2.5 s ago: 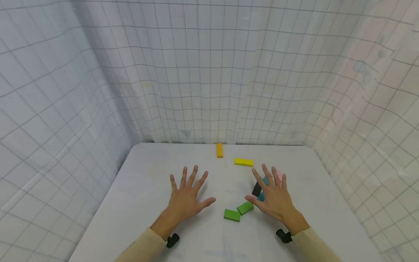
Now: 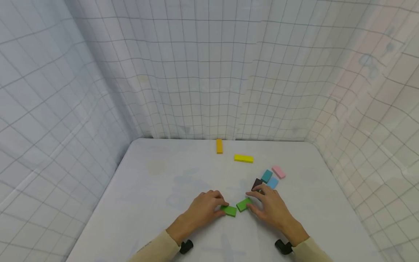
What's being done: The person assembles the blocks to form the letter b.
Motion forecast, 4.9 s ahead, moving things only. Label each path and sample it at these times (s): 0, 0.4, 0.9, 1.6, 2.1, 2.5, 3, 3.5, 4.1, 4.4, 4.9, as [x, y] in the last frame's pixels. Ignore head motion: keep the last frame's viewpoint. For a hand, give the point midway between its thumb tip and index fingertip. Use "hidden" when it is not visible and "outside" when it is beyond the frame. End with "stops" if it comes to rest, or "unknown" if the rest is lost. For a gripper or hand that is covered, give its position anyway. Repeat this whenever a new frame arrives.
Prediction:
green rectangular block: [229, 210] [223, 207] [219, 204] stops
left hand: [220, 210] [214, 206] [208, 202] [212, 203] [213, 203] [211, 204] stops

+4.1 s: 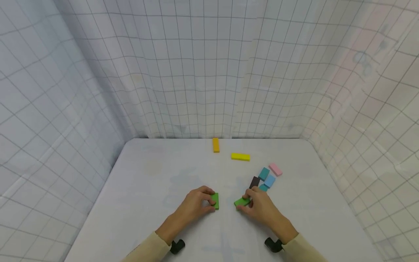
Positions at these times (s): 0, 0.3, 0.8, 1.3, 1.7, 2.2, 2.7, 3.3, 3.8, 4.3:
green rectangular block: [242, 202] [241, 200] [238, 197] [235, 193] [232, 189] [228, 187] [225, 184] [219, 183] [216, 184] [214, 186]
right hand: [234, 205] [232, 203] [230, 199] [228, 197] [226, 193] [222, 190] [218, 187] [212, 186] stops

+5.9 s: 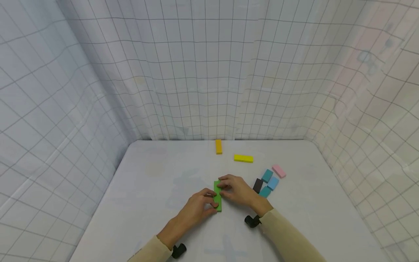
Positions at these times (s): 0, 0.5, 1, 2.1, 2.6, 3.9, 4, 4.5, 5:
long yellow block: [244, 158] [244, 158] [244, 158] [242, 158] [242, 158] [241, 165] [242, 165] [241, 166] [234, 167]
right hand: [212, 189] [218, 179] [229, 167] [236, 162] [236, 162] [232, 166] [232, 167] [231, 167] [226, 168]

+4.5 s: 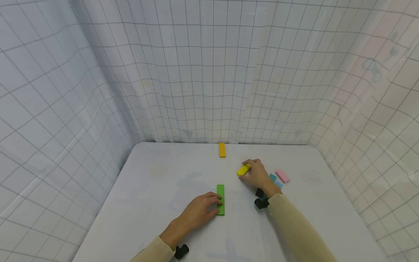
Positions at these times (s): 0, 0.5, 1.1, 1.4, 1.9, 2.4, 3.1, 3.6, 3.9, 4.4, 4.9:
long yellow block: [244, 170] [238, 170] [231, 172] [227, 173] [224, 173] [221, 174] stops
right hand: [234, 171] [229, 172] [222, 174] [219, 175] [215, 176] [214, 176] stops

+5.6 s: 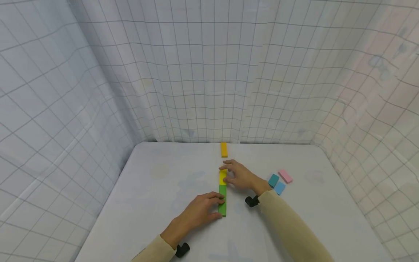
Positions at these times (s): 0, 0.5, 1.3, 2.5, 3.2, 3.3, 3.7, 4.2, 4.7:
long orange block: [224, 150] [224, 150] [223, 149] [224, 153] [223, 155] [223, 156] [222, 158] stops
right hand: [215, 174] [217, 166] [217, 161] [221, 162] [221, 165] [220, 165] [219, 167] stops

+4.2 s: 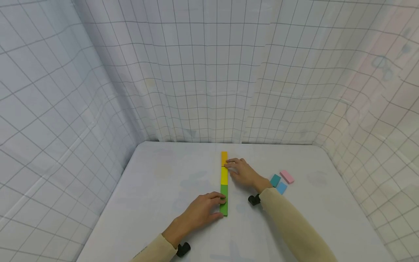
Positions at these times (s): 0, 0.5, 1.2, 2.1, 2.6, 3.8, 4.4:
right hand: [221, 168] [221, 169] [220, 169] [220, 172] [221, 173] [247, 183] [254, 188]

